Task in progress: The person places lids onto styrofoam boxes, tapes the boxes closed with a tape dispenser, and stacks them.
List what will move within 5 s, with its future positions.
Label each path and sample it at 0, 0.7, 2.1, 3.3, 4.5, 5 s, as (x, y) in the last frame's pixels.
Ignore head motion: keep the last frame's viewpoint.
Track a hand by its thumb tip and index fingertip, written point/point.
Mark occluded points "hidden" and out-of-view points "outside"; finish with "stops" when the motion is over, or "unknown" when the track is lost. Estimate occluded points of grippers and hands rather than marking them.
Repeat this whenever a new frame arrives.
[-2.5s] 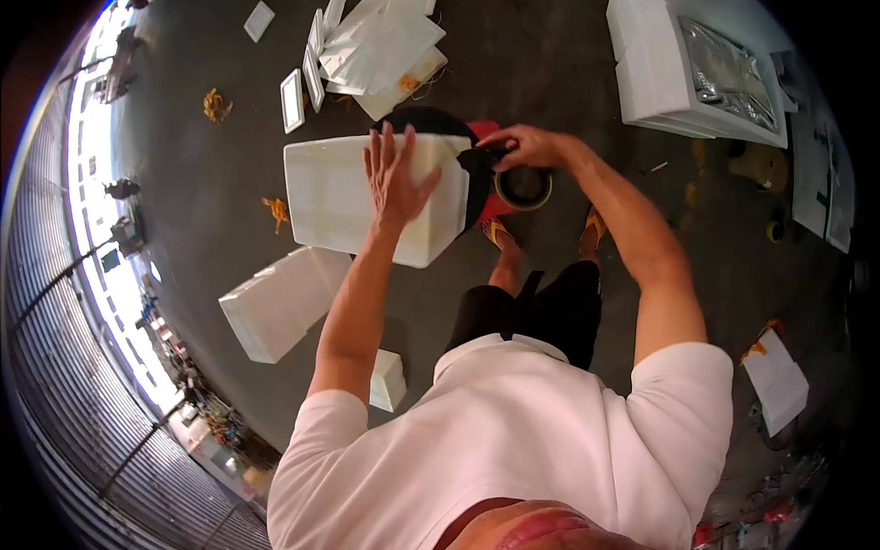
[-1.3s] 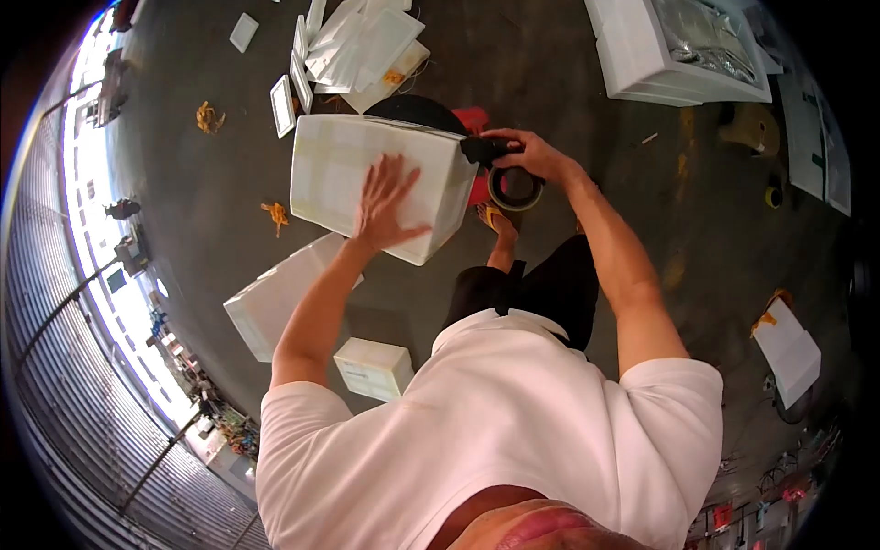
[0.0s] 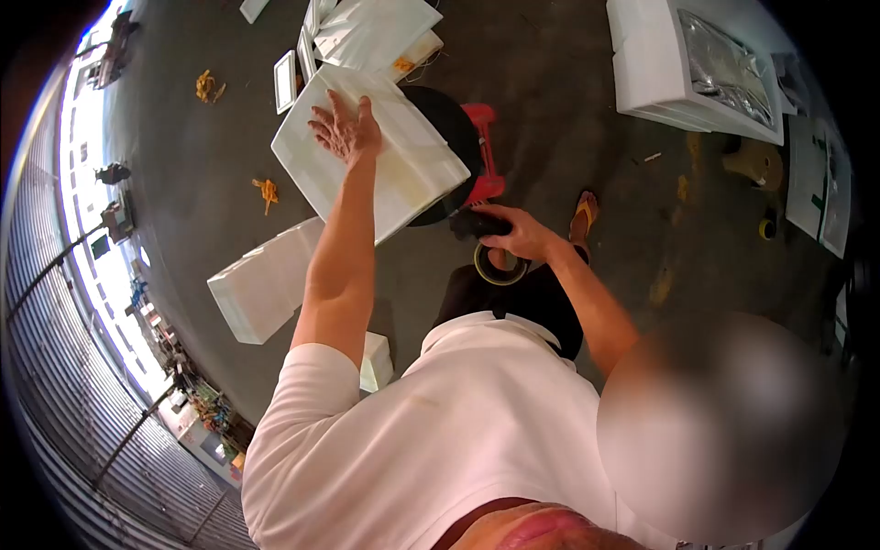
taped white styrofoam box: (369, 154) (358, 168) (206, 316) (207, 333) stops
black tape dispenser with yellow roll: (495, 250) (457, 182) (162, 280) (176, 299) (540, 391) (657, 380)
left hand: (366, 99)/(327, 93) (318, 113)/(293, 130) (211, 369)/(221, 360) (225, 365)/(227, 360) (383, 335)/(386, 329) (491, 183)/(494, 177)
right hand: (484, 242)/(473, 211) (466, 170)/(492, 157) (149, 289)/(157, 269) (173, 302)/(174, 297) (550, 397)/(548, 386) (671, 382)/(668, 368)

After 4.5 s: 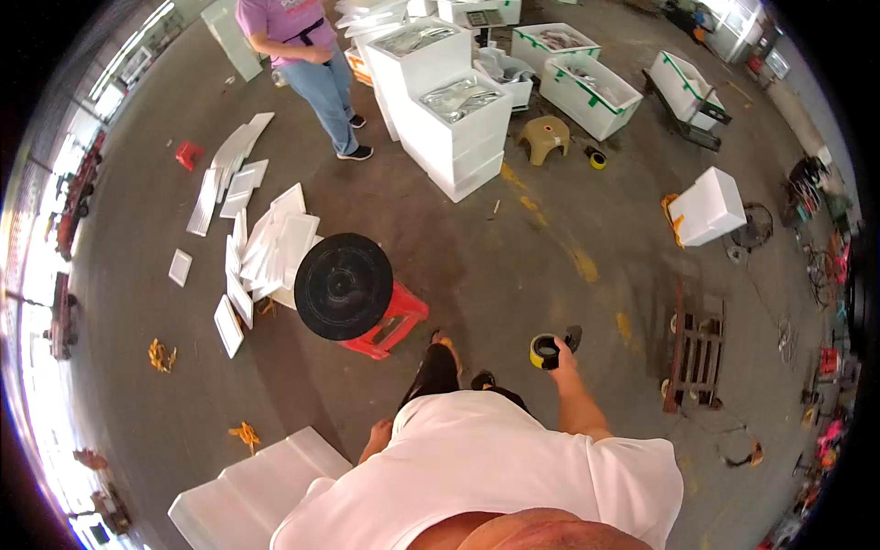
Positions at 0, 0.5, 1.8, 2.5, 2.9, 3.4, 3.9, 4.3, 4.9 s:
black tape dispenser with yellow roll: (553, 349) (589, 233) (470, 91) (311, 217) (380, 163) (273, 160) (303, 221) (305, 216) (315, 216)
foil-lined white styrofoam box: (461, 114) (461, 114) (441, 129) (306, 273) (310, 260) (310, 260) (302, 276) (303, 266) (303, 263)
white styrofoam lid: hidden hidden hidden (227, 229) (272, 262) (223, 268) (307, 277) (306, 273) (303, 270)
left hand: (394, 426)/(394, 420) (394, 252)/(394, 249) (413, 147)/(408, 161) (311, 325)/(311, 342) (285, 296)/(297, 311) (215, 313)/(215, 322) (301, 315)/(295, 333) (305, 311)/(300, 327) (314, 304)/(291, 318)
right hand: (559, 337)/(556, 345) (593, 219)/(587, 223) (468, 86)/(467, 91) (311, 209)/(311, 213) (376, 161)/(377, 166) (283, 160)/(275, 159) (298, 218)/(300, 216) (301, 214)/(303, 216) (312, 211)/(321, 213)

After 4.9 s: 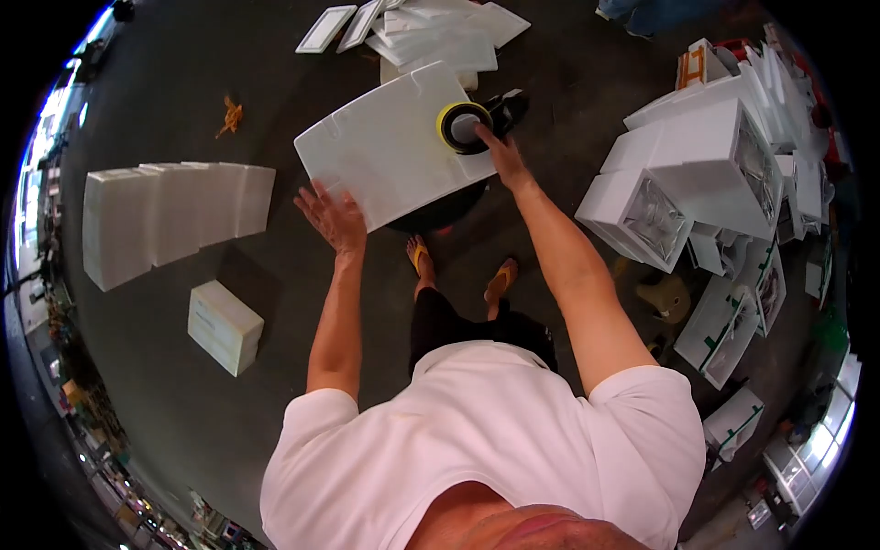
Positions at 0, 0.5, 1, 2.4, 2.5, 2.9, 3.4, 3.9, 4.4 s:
black tape dispenser with yellow roll: (476, 124) (545, 173) (538, 159) (495, 108) (491, 106) (546, 202) (519, 161) (542, 216) (498, 132)
foil-lined white styrofoam box: (399, 148) (425, 148) (446, 150) (428, 149) (431, 147) (443, 149) (452, 154) (459, 141) (445, 129)
white styrofoam lid: (395, 144) (418, 142) (436, 145) (409, 148) (415, 147) (414, 151) (425, 151) (434, 143) (425, 132)
left hand: (358, 191)/(322, 180) (463, 197)/(475, 145) (480, 187)/(500, 151) (465, 147)/(458, 107) (465, 143)/(458, 107) (461, 115)/(441, 90) (478, 133)/(467, 102) (490, 126)/(474, 97) (466, 117)/(455, 91)
right hand: (478, 123)/(485, 123) (554, 168)/(549, 169) (546, 158)/(553, 147) (494, 93)/(489, 79) (489, 97)/(481, 84) (544, 193)/(532, 169) (523, 150)/(522, 133) (542, 206)/(534, 182) (498, 120)/(489, 104)

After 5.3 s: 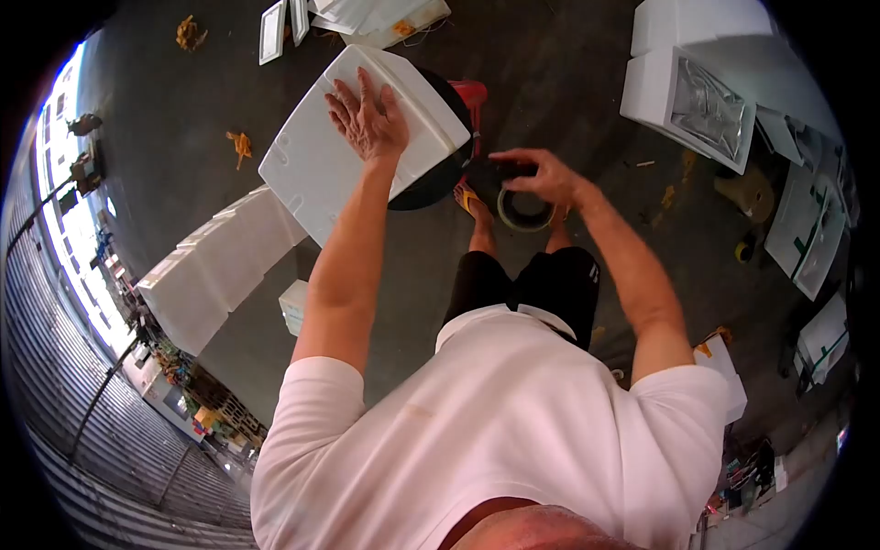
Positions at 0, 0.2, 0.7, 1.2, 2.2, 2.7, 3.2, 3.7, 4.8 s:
black tape dispenser with yellow roll: (517, 197) (493, 221) (448, 142) (494, 114) (522, 186) (507, 173) (493, 135) (491, 188) (493, 142)
foil-lined white styrofoam box: (369, 143) (370, 137) (371, 158) (395, 138) (408, 137) (387, 137) (391, 143) (387, 138) (320, 179)
white styrofoam lid: (353, 146) (356, 141) (342, 161) (364, 143) (365, 138) (357, 142) (349, 141) (359, 143) (317, 175)
left hand: (390, 88)/(362, 69) (381, 83)/(353, 68) (348, 71)/(313, 80) (426, 151)/(417, 100) (426, 90)/(373, 64) (394, 77)/(353, 52) (430, 137)/(394, 88) (393, 78)/(332, 78) (258, 107)/(255, 110)
right hand: (505, 182)/(487, 154) (482, 223)/(464, 198) (468, 128)/(497, 113) (487, 95)/(475, 77) (515, 166)/(505, 143) (497, 159)/(487, 138) (492, 126)/(486, 105) (483, 190)/(475, 166) (505, 137)/(487, 125)

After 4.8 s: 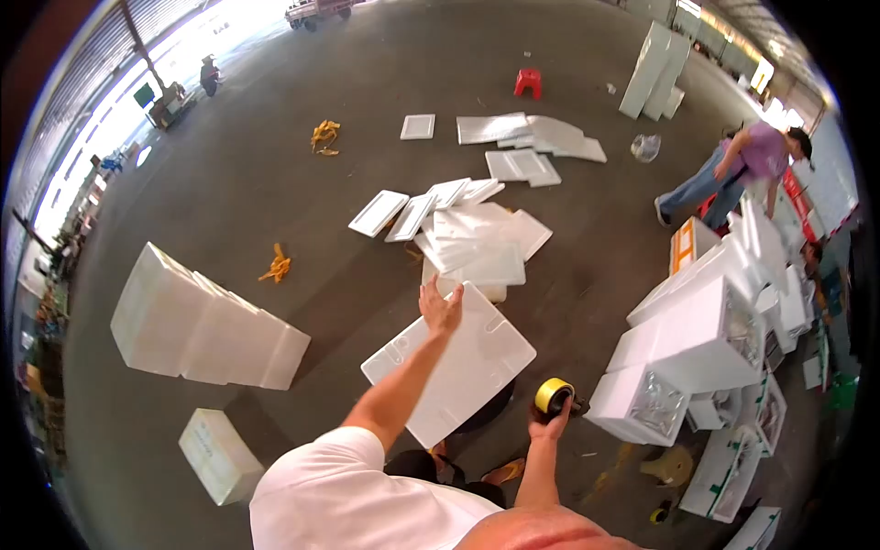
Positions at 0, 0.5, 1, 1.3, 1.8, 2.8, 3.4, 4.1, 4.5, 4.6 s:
black tape dispenser with yellow roll: (558, 399) (541, 376) (558, 430) (539, 385) (551, 418) (537, 397) (533, 409) (533, 382) (533, 414) (534, 404)
foil-lined white styrofoam box: (448, 366) (440, 378) (468, 379) (456, 377) (462, 371) (526, 376) (499, 379) (506, 377) (495, 379) (498, 382)
white styrofoam lid: (448, 362) (463, 309) (439, 325) (453, 311) (472, 337) (512, 395) hidden hidden hidden hidden
left hand: (463, 289)/(437, 283) (413, 312)/(397, 319) (402, 352)/(396, 334) (418, 330)/(417, 329) (484, 309)/(457, 285) (528, 376)/(544, 361) (521, 338)/(518, 318) (521, 414)/(525, 387) (506, 429)/(517, 400) (509, 425)/(523, 393)
right hand: (571, 397)/(556, 389) (558, 379)/(539, 363) (574, 428)/(560, 416) (558, 393)/(543, 381) (569, 414)/(558, 406) (537, 391)/(532, 377) (534, 400)/(533, 384) (536, 374)/(533, 360) (537, 405)/(536, 391) (538, 394)/(538, 381)

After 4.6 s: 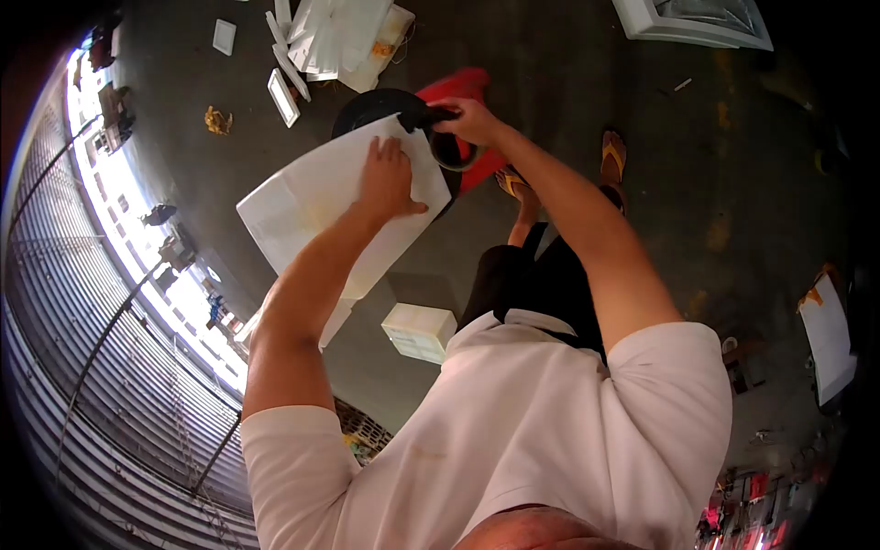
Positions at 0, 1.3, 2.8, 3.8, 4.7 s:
black tape dispenser with yellow roll: (445, 139) (484, 201) (379, 200) (432, 213) (363, 185)
foil-lined white styrofoam box: (341, 203) (325, 199) (296, 248) (288, 248) (305, 222)
white styrofoam lid: hidden (365, 231) hidden (334, 262) hidden
left hand: (423, 207)/(402, 157) (252, 161)/(234, 157) (258, 183)/(225, 187) (308, 193)/(284, 179) (221, 184)/(225, 183)
right hand: (431, 130)/(423, 109) (467, 191)/(453, 169) (361, 193)/(350, 167) (403, 198)/(386, 172) (362, 180)/(400, 151)

